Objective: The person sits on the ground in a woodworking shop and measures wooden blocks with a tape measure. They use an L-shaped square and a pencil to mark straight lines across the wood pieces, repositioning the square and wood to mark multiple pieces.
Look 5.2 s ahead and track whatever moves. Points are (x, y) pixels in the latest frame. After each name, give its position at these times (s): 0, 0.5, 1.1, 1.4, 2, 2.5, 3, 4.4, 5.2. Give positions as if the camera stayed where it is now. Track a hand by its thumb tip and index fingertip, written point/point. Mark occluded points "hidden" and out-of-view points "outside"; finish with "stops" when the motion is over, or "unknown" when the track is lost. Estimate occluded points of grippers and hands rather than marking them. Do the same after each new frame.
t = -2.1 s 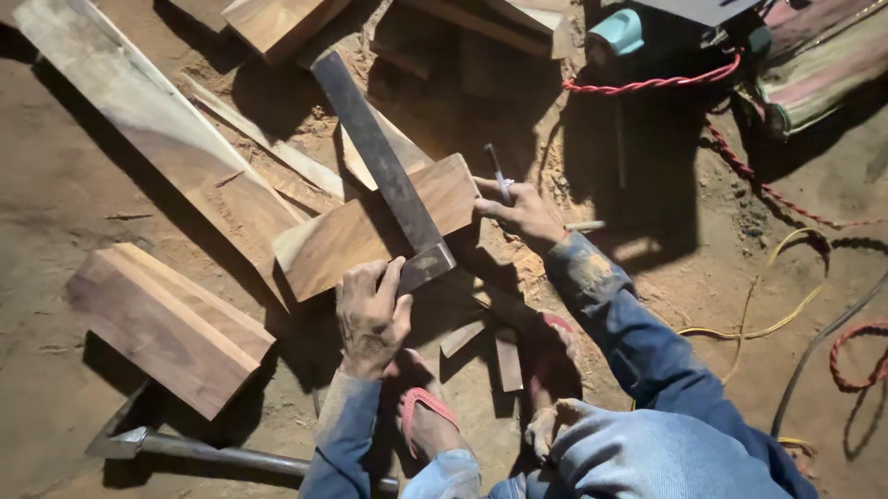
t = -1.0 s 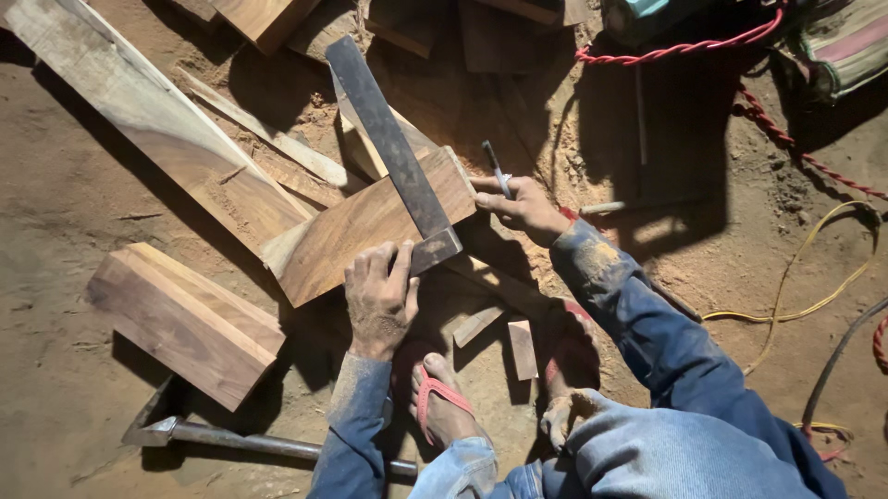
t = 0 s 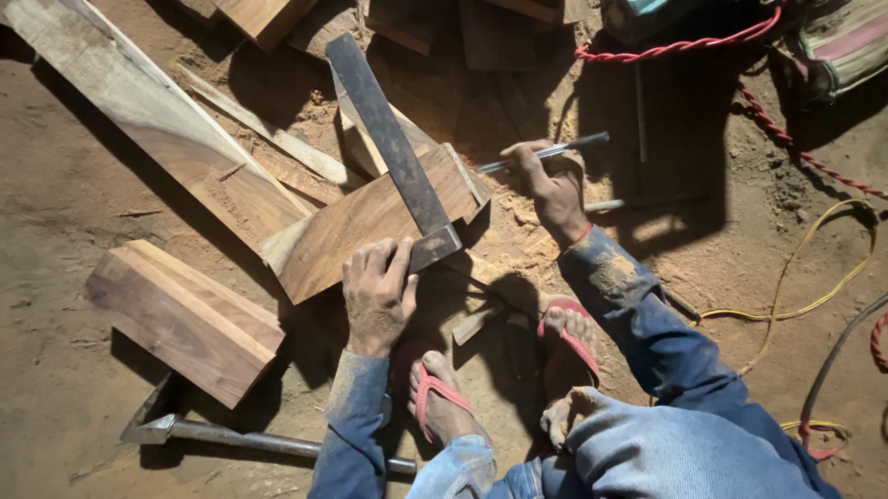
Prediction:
L-shaped metal try square: (398, 158) (399, 158) (397, 151) (397, 152) (365, 204) (527, 193) (448, 203) (304, 205) (295, 213)
marking pen: (544, 152) (534, 156) (461, 174) (492, 208) (457, 254) (419, 303) (308, 329) (301, 355) (308, 352)
left hand: (415, 278)/(405, 238) (416, 279)/(407, 238) (418, 279)/(410, 237) (418, 278)/(411, 237) (411, 309)/(382, 273) (427, 328)/(403, 291) (279, 324)/(318, 310) (268, 346)/(295, 333) (279, 341)/(306, 329)
right hand: (520, 151)/(506, 155) (508, 152)/(503, 142) (431, 167)/(427, 153) (476, 217)/(466, 210) (457, 330)/(451, 259) (444, 368)/(431, 331) (478, 297)/(481, 297) (397, 288)/(363, 266) (393, 292)/(356, 269)

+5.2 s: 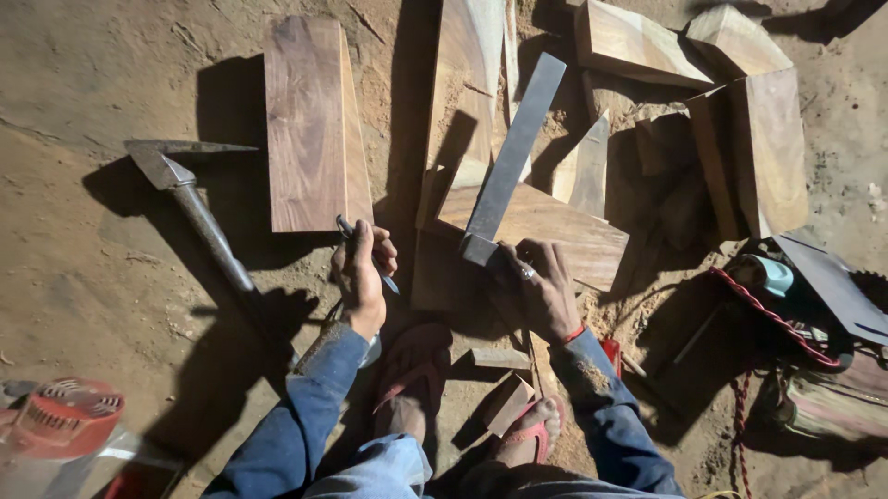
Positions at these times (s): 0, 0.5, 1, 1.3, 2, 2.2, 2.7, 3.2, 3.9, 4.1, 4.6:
L-shaped metal try square: (509, 166) (507, 167) (506, 166) (508, 166) (509, 162) (511, 161) (507, 163) (506, 162) (659, 227) (659, 228) (614, 212)
marking pen: (366, 254) (367, 254) (373, 241) (370, 232) (468, 177) (461, 210) (464, 190) (427, 275) (487, 195) (472, 198) (441, 203)
brown wooden block with pale corner: (533, 223) (533, 223) (533, 223) (533, 223) (533, 223) (533, 223) (533, 223) (533, 223) (527, 224) (408, 135) (283, 129)
left hand: (359, 222)/(381, 236) (360, 224)/(381, 236) (362, 216)/(389, 224) (351, 207)/(384, 218) (499, 166)/(492, 154) (488, 197)/(481, 192) (485, 188)/(480, 174) (445, 281)/(436, 272) (489, 246)/(518, 187) (403, 205)/(378, 144) (453, 209)/(428, 171)
right hand: (497, 284)/(503, 245) (498, 285)/(500, 245) (498, 285)/(502, 243) (499, 284)/(501, 244) (501, 285)/(504, 252) (498, 282)/(498, 249) (502, 285)/(501, 251) (503, 283)/(501, 247) (598, 320)/(631, 291) (592, 322)/(626, 293) (567, 310)/(586, 283)

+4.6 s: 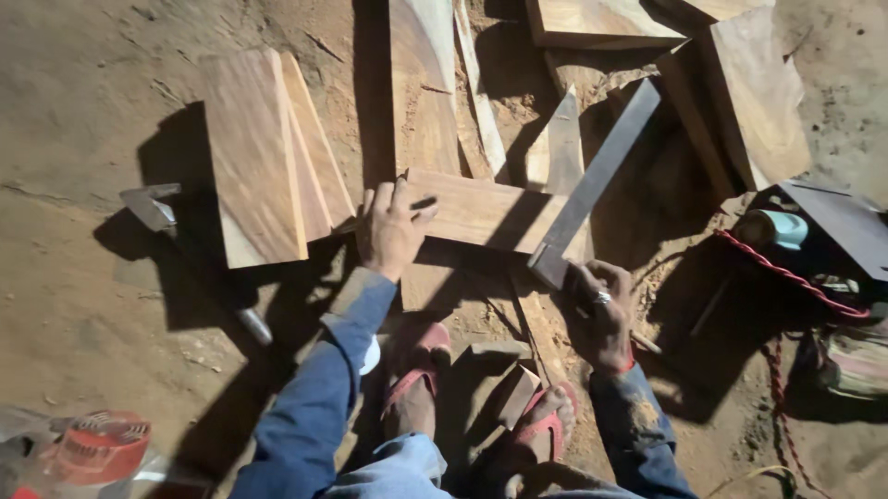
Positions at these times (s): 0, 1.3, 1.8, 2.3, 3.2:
L-shaped metal try square: (590, 187) (501, 183) stops
marking pen: (419, 205) (440, 213) (441, 213) (443, 212) (461, 221)
light tan wooden block: (493, 215) (525, 238) (526, 238) (526, 238) (533, 244)
left hand: (432, 210)/(402, 176) (459, 213)/(444, 195) (461, 213)/(448, 193) (460, 216)/(447, 193) (492, 202)/(483, 192)
right hand: (559, 294)/(570, 264) (498, 294)/(494, 256) stops

